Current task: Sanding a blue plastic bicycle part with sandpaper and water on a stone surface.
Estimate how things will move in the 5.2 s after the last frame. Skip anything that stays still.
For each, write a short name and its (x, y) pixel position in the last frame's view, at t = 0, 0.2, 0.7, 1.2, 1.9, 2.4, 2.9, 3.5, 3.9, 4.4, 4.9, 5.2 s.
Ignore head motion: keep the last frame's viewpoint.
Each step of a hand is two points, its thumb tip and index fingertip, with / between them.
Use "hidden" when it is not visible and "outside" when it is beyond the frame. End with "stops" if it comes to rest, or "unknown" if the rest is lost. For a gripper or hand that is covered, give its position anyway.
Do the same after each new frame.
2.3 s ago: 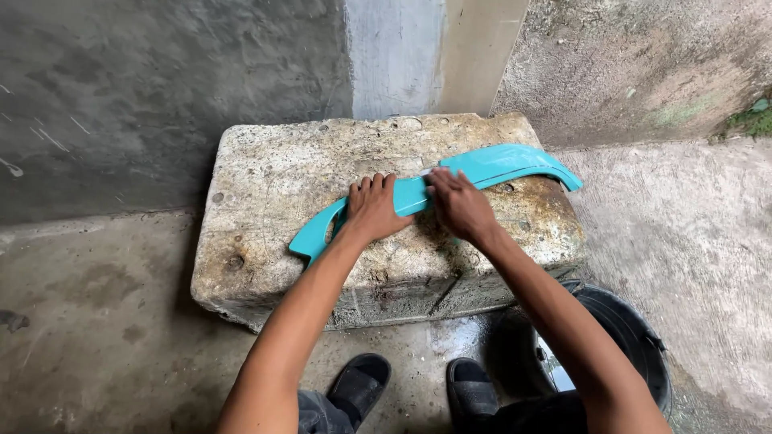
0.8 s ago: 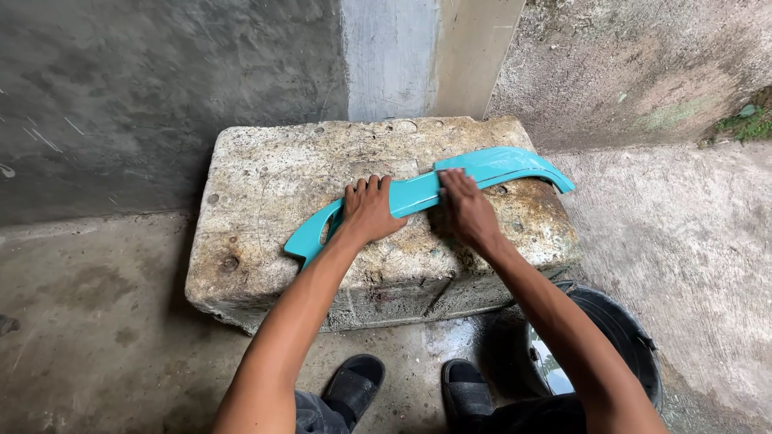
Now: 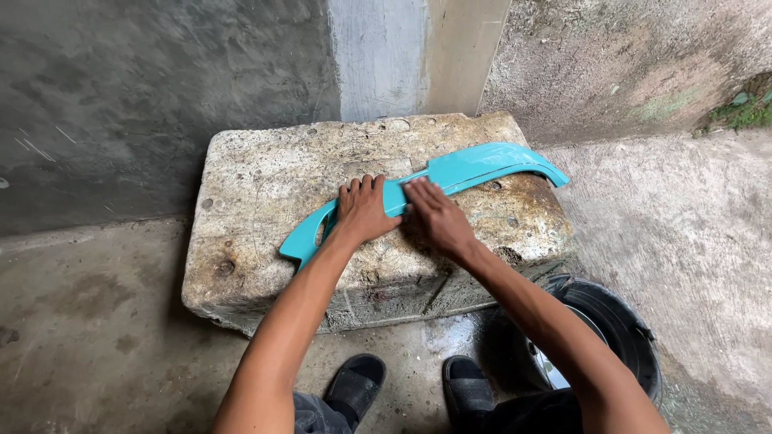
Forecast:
small piece of grey sandpaper: (415, 184) (414, 185) (406, 191) (424, 179) (410, 187) (441, 176) (443, 175) (436, 179) (407, 190) (419, 186) (444, 177) (405, 192)
right hand: (404, 210)/(402, 188) (410, 210)/(404, 189) (402, 217)/(397, 196) (415, 201)/(412, 181) (402, 214)/(398, 191) (432, 195)/(432, 177) (435, 194)/(434, 176) (429, 198)/(427, 179) (407, 216)/(399, 195) (413, 212)/(408, 190) (437, 196)/(435, 176) (407, 218)/(400, 198)

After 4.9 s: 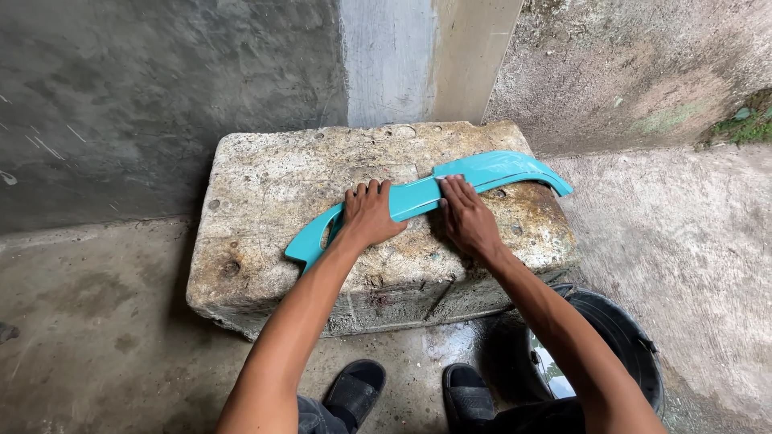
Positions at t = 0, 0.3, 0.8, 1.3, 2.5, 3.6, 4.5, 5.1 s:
small piece of grey sandpaper: (449, 182) (410, 197) (412, 194) (442, 182) (452, 178) (439, 181) (420, 190) (426, 183)
right hand: (441, 201)/(440, 181) (412, 222)/(405, 203) (410, 221)/(404, 199) (435, 200)/(434, 181) (442, 195)/(441, 179) (430, 197)/(427, 180) (413, 210)/(409, 192) (420, 202)/(417, 186)

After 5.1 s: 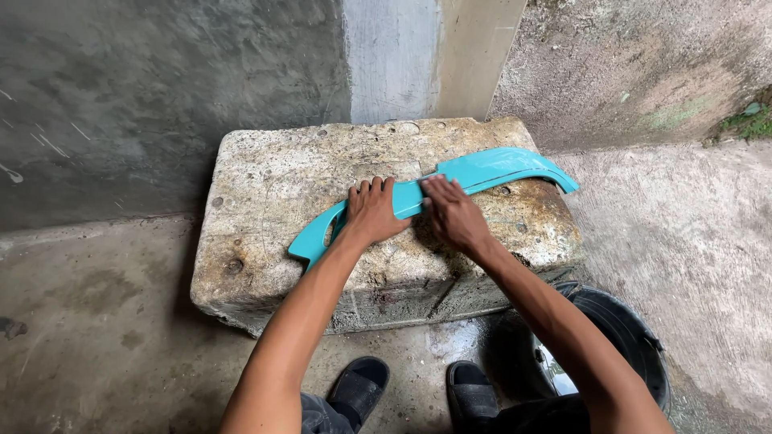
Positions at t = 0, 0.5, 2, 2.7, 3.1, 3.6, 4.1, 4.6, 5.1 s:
small piece of grey sandpaper: (429, 181) (443, 177) (412, 190) (453, 175) stops
left hand: (411, 221)/(391, 183) (411, 220)/(391, 184) (404, 220)/(392, 183) (417, 225)/(422, 184) (419, 230)/(431, 194) (417, 227)/(432, 192) (422, 226)/(425, 190) (428, 233)/(432, 191) (441, 232)/(439, 187)
right hand: (423, 200)/(420, 184) (437, 192)/(434, 176) (405, 211)/(401, 193) (457, 184)/(455, 172) stops

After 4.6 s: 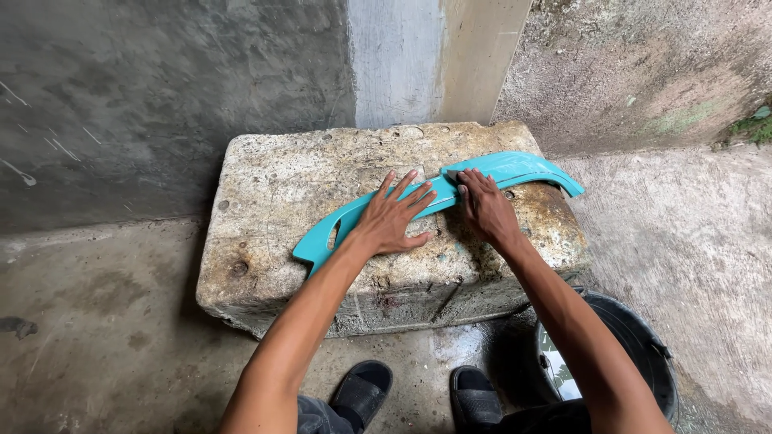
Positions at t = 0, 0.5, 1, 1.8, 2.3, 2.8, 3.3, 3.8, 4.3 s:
small piece of grey sandpaper: (457, 176) (457, 176) (457, 177) (457, 178) (439, 190) (452, 187) (453, 186) (441, 190) (426, 197)
left hand: (431, 236)/(436, 194) (444, 235)/(443, 191) (438, 241)/(451, 199) (431, 237)/(437, 198) (416, 223)/(411, 183) (407, 227)/(407, 183) stops
right hand: (459, 188)/(457, 174) (459, 187)/(458, 175) (458, 188)/(457, 176) (460, 190)/(457, 173) (437, 219)/(431, 195) (443, 210)/(442, 189) (447, 209)/(445, 189) (438, 214)/(433, 194) (423, 223)/(416, 202)

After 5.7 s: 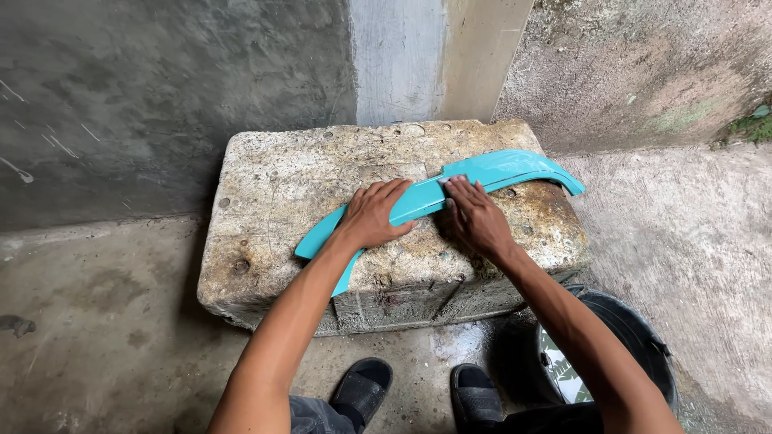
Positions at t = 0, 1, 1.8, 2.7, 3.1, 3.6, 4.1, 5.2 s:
small piece of grey sandpaper: (454, 182) (427, 195) (447, 186) (433, 194) (451, 186) (444, 188) (431, 193) (420, 197)
right hand: (447, 202)/(444, 185) (423, 220)/(418, 199) (441, 207)/(438, 188) (428, 217)/(424, 199) (445, 208)/(443, 189) (440, 208)/(438, 191) (427, 216)/(424, 197) (417, 222)/(413, 203)

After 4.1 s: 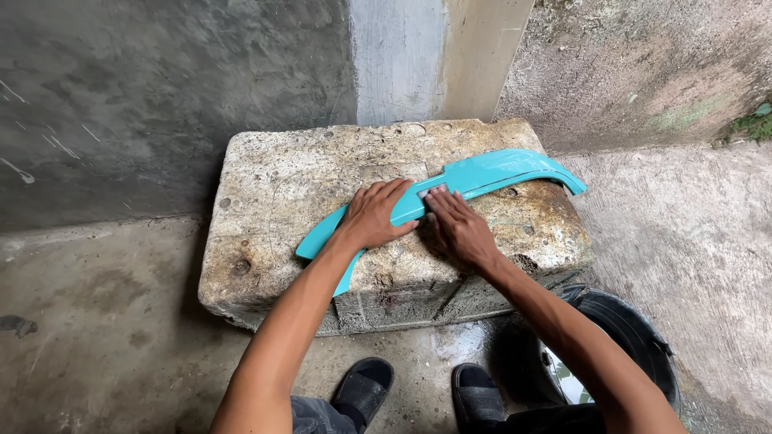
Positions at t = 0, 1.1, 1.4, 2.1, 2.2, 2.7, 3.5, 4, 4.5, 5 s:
small piece of grey sandpaper: (432, 193) (421, 197) (446, 187) (433, 193) (419, 199) (436, 190) (416, 199) (424, 198) (446, 188) (446, 188)
right hand: (428, 216)/(425, 197) (418, 222)/(414, 203) (440, 208)/(437, 190) (429, 213)/(426, 195) (416, 223)/(411, 204) (431, 212)/(428, 194) (415, 224)/(408, 205) (418, 221)/(416, 202) (439, 210)/(437, 191) (440, 210)/(439, 190)

